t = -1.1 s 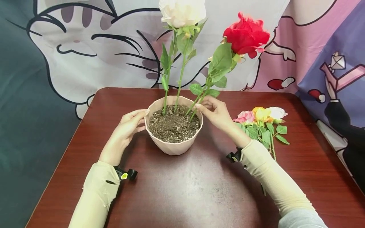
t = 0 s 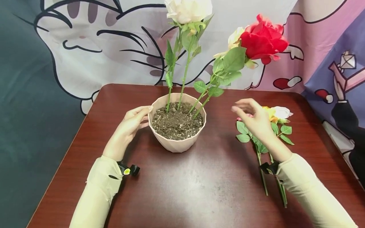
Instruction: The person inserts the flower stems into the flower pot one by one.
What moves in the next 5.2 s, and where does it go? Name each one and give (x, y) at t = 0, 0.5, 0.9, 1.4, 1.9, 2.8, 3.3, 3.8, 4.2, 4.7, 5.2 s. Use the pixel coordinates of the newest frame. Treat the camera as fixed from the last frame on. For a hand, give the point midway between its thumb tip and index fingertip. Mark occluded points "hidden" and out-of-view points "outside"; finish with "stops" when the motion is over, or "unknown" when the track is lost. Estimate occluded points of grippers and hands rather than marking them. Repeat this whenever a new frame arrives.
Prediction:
pink rose: (256, 144) (256, 144) (256, 144) (256, 144) (260, 141) (256, 141) (285, 120) (342, 95) (324, 89) (242, 51) (191, 66)
right hand: (235, 107) (268, 119) (270, 141) (261, 161) (259, 166) (260, 165) (271, 148) (292, 118) (253, 121) (190, 107) (177, 102)

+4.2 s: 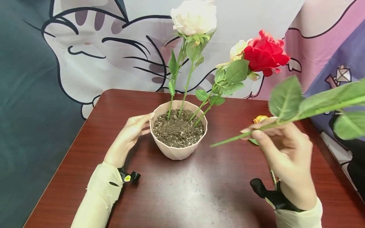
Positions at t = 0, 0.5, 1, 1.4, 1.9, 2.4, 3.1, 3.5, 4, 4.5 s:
pink rose: (325, 106) (248, 64) (196, 75) (181, 79) (162, 87) (151, 93) stops
right hand: (255, 130) (193, 114) (180, 109) (171, 112) (164, 120) (160, 121) (169, 118) (197, 130) (279, 139) (314, 150)

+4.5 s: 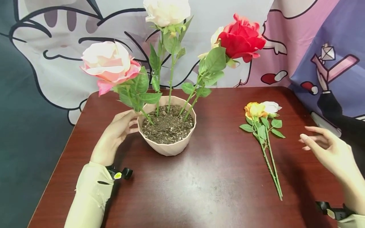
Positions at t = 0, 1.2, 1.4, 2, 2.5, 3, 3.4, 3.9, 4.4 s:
yellow rose: (261, 138) (261, 138) (258, 139) (258, 140) (262, 133) (262, 121) (272, 104) (283, 102) (269, 85)
right hand: (304, 133) (265, 161) (264, 161) (265, 163) (266, 157) (258, 149) (249, 137) (233, 123) (203, 111)

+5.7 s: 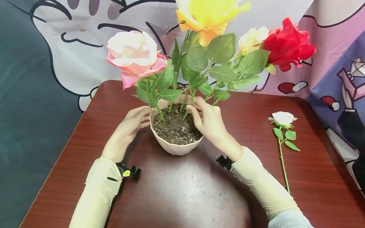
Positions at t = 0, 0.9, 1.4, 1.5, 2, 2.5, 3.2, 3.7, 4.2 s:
yellow rose: (204, 71) (200, 72) (220, 76) stops
white rose: (281, 151) (281, 151) (281, 151) (281, 151) (281, 151) (281, 151) (281, 151) (302, 164) (302, 166)
right hand: (188, 105) (185, 107) (203, 108) (208, 110) (253, 127) (282, 141) (285, 163) (285, 170) (286, 169)

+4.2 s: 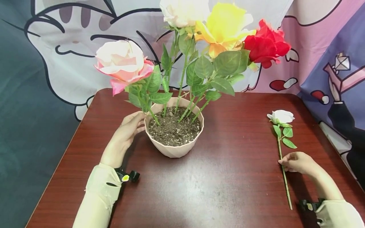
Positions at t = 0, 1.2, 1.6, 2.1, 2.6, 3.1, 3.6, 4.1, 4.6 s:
white rose: (281, 153) (283, 139) (291, 126) (328, 111) (294, 93) (232, 85) (193, 79) (173, 78) (169, 76)
right hand: (282, 164) (278, 151) (276, 142) (273, 116) (218, 112) (188, 122) (175, 121) (168, 120) (168, 118)

